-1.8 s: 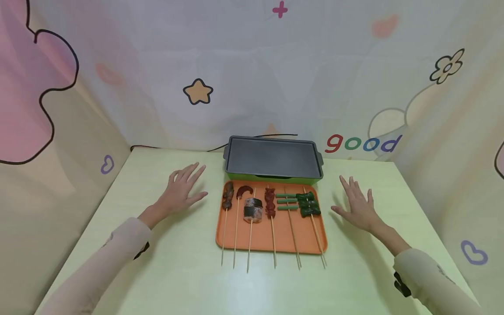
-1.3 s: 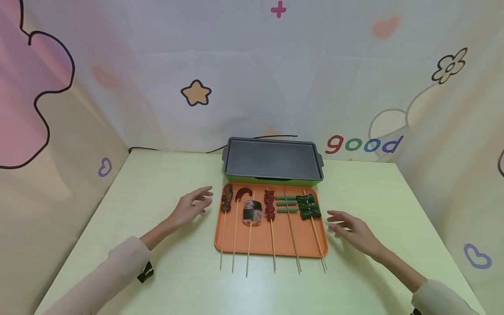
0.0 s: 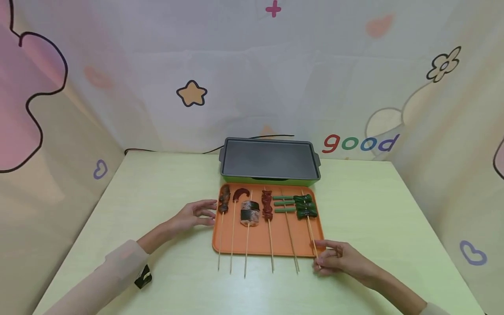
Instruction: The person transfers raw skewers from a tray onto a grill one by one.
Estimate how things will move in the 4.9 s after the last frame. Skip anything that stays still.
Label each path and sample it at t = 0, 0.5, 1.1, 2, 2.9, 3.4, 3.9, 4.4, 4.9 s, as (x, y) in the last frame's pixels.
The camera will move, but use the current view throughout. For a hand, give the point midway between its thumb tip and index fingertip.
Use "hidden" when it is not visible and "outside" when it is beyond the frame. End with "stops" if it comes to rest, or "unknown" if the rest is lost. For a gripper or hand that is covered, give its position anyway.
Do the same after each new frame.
green pepper skewer: (306, 210) (308, 211) (303, 208) (292, 191) (299, 166) (304, 161) stops
right hand: (314, 245) (316, 245) (317, 248) (308, 234) (305, 204) (306, 193) (309, 191) (311, 198) (306, 216)

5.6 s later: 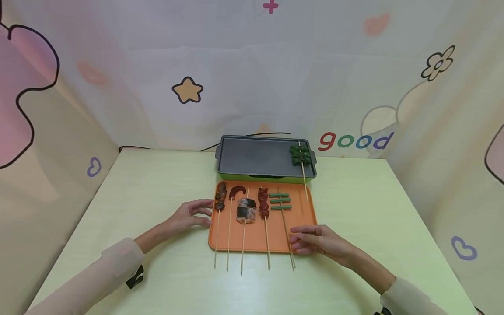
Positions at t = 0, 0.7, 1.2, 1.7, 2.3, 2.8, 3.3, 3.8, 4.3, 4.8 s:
green bean skewer: (281, 207) (281, 207) (280, 207) (286, 204) (277, 196) (281, 172) (281, 159) stops
right hand: (294, 229) (292, 233) (290, 235) (294, 239) (290, 232) (288, 207) (288, 192) (284, 182) stops

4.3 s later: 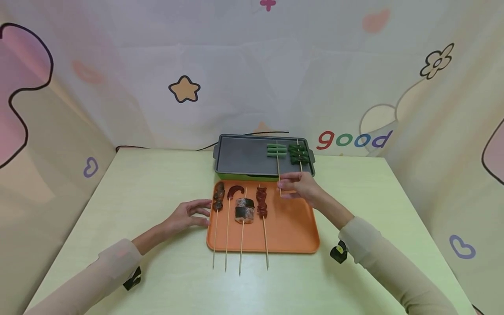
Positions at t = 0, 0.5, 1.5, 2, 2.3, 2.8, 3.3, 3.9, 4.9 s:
red meat skewer: (262, 207) (262, 207) (262, 207) (262, 207) (262, 207) (263, 205) (264, 205) (263, 204) (261, 174)
right hand: (280, 179) (282, 181) (289, 223) (278, 244) (274, 246) (275, 243) (275, 244) (278, 247) (272, 218)

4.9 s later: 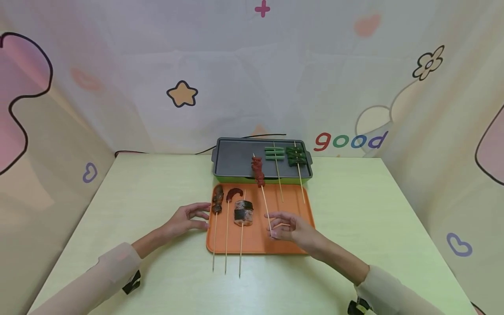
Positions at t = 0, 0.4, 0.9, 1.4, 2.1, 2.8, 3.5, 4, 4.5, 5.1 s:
red meat skewer: (259, 176) (258, 166) (258, 157) stops
left hand: (216, 210) (216, 210) (216, 210) (215, 211) (215, 211) (215, 210) (216, 211) (211, 213) (213, 235) (219, 240)
right hand: (271, 220) (265, 204) (263, 189) (263, 189) (264, 191) (287, 213) (313, 200) (310, 205) stops

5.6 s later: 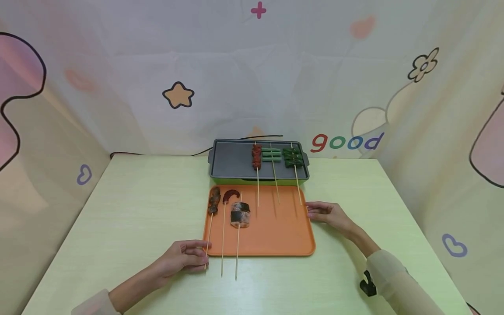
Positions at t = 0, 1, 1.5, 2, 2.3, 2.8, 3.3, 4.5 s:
brown meat skewer: (213, 206) (194, 166) (212, 154) (218, 158) stops
left hand: (215, 245) (203, 210) (212, 193) (220, 191) (220, 190) (219, 204) (221, 245) (230, 247)

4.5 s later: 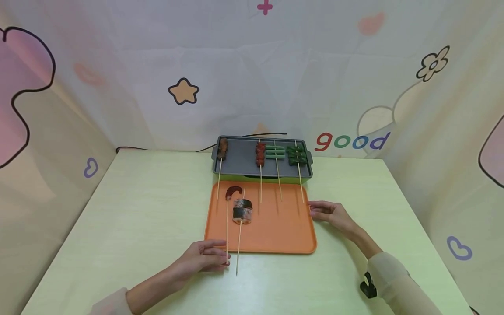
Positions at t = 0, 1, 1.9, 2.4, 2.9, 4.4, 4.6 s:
curved red octopus tentacle skewer: (228, 194) (230, 193) (238, 177) (236, 155) (232, 142) (234, 146) (234, 146)
left hand: (231, 243) (232, 241) (234, 232) (233, 208) (233, 187) (235, 181) (235, 180)

